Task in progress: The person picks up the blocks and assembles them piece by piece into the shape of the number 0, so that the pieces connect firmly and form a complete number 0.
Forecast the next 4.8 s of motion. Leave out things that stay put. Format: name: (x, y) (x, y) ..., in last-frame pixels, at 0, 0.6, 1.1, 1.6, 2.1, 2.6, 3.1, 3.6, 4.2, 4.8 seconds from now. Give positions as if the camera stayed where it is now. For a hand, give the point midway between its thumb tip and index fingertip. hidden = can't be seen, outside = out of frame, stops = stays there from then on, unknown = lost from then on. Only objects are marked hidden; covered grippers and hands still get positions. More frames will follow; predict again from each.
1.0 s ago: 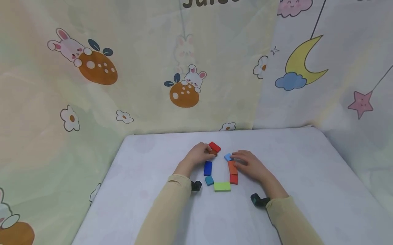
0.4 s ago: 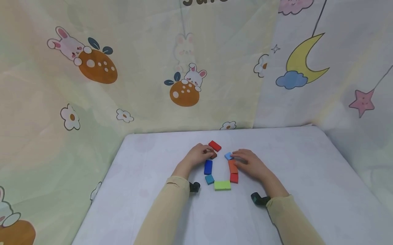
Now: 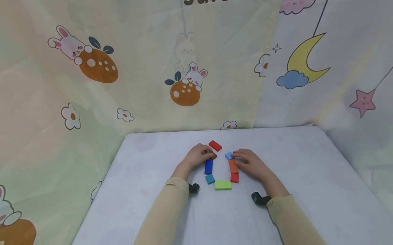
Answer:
left hand: (214, 155) (212, 153) (212, 162) (211, 163) stops
right hand: (234, 160) (234, 160) (234, 160) (234, 160) (234, 160) (234, 160) (234, 160) (234, 160) (235, 151) (219, 145)

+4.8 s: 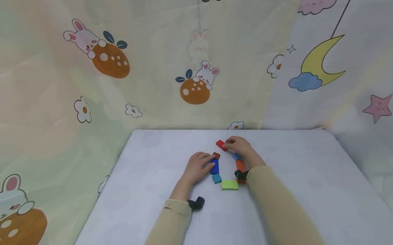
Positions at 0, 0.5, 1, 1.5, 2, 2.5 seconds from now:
long red rectangular block: (222, 145) (222, 145) (225, 147) (226, 152) stops
right hand: (227, 145) (225, 146) (227, 149) (228, 153) (228, 151) (232, 149)

